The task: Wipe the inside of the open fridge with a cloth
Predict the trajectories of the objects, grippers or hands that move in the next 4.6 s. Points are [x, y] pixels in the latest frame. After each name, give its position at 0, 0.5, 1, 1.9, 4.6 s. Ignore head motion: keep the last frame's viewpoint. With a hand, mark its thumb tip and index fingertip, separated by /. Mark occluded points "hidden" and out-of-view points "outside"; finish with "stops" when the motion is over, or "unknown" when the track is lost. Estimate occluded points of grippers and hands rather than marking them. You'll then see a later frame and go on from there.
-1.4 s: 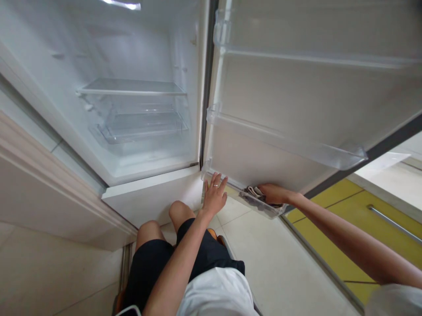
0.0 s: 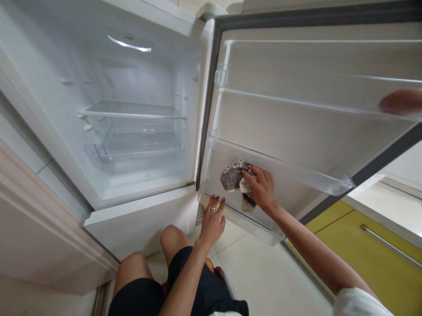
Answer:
gray-brown and cream patterned cloth: [238, 181] [260, 205] [247, 214] [221, 187] hidden
right hand: [248, 180]/[242, 172] [275, 209]/[264, 199] [252, 212]/[241, 211] [236, 190]/[235, 178] [382, 154]/[374, 160]

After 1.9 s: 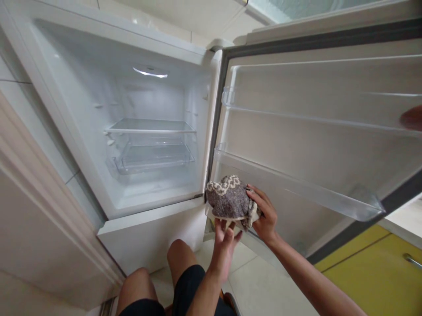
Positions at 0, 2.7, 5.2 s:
gray-brown and cream patterned cloth: [230, 202] hidden [229, 130]
right hand: [246, 205]/[245, 193] [414, 170]/[405, 177] unknown

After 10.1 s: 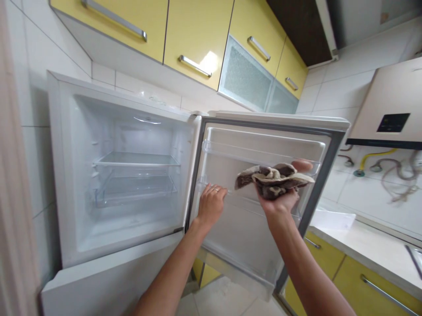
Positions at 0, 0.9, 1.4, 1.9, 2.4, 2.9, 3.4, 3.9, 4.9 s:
gray-brown and cream patterned cloth: [274, 180] [189, 156] [236, 136] [292, 127] [264, 147] [218, 142] [246, 148] [270, 153] [217, 138]
right hand: [288, 176]/[284, 167] [198, 147]/[193, 146] [239, 141]/[241, 121] [291, 134]/[294, 123] [255, 146]/[252, 140] [212, 141]/[212, 139] [242, 148]/[240, 147] [272, 150]/[256, 149] [216, 132]/[206, 129]

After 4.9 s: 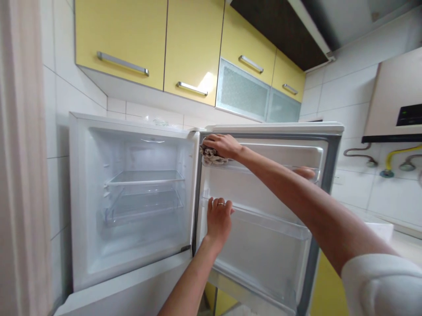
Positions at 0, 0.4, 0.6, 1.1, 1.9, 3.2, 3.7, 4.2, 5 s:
gray-brown and cream patterned cloth: [214, 152] [205, 138] [176, 168] [158, 215] [123, 271] hidden hidden hidden [135, 243]
left hand: [229, 209]/[230, 210] [230, 209]/[231, 209] [232, 210]/[232, 206] [217, 257]/[210, 239] [126, 272]/[119, 268] unknown
right hand: [212, 147]/[202, 145] [208, 138]/[193, 128] [186, 175]/[166, 166] [167, 210]/[157, 198] [126, 290]/[127, 265] [166, 275]/[160, 272] [162, 276]/[158, 274] [163, 274]/[162, 277] [167, 271]/[164, 272]

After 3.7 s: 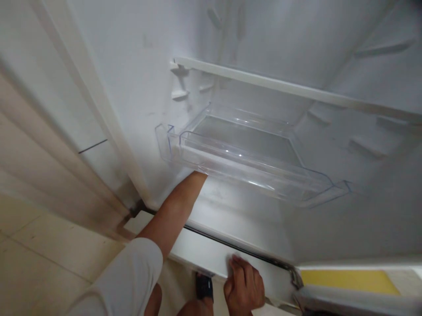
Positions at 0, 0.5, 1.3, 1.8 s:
gray-brown and cream patterned cloth: hidden hidden [207, 188] [183, 183]
right hand: [231, 273]/[226, 258] [233, 269]/[230, 263] [240, 268]/[234, 261] [237, 267]/[234, 262]

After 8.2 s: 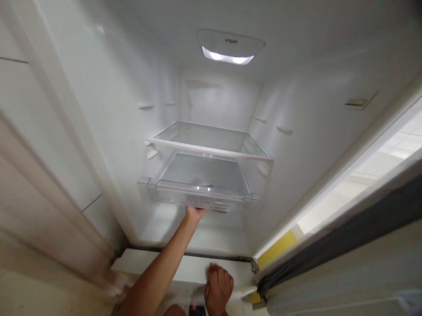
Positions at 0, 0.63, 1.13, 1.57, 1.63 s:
gray-brown and cream patterned cloth: [203, 195] [169, 240] [158, 312] [158, 303] outside
left hand: [193, 188]/[198, 184] [160, 240]/[161, 235] [145, 301]/[154, 277] unknown
right hand: [212, 274]/[208, 270] [213, 272]/[209, 269] [202, 300]/[201, 297] [225, 284]/[196, 290] [231, 281]/[199, 285]

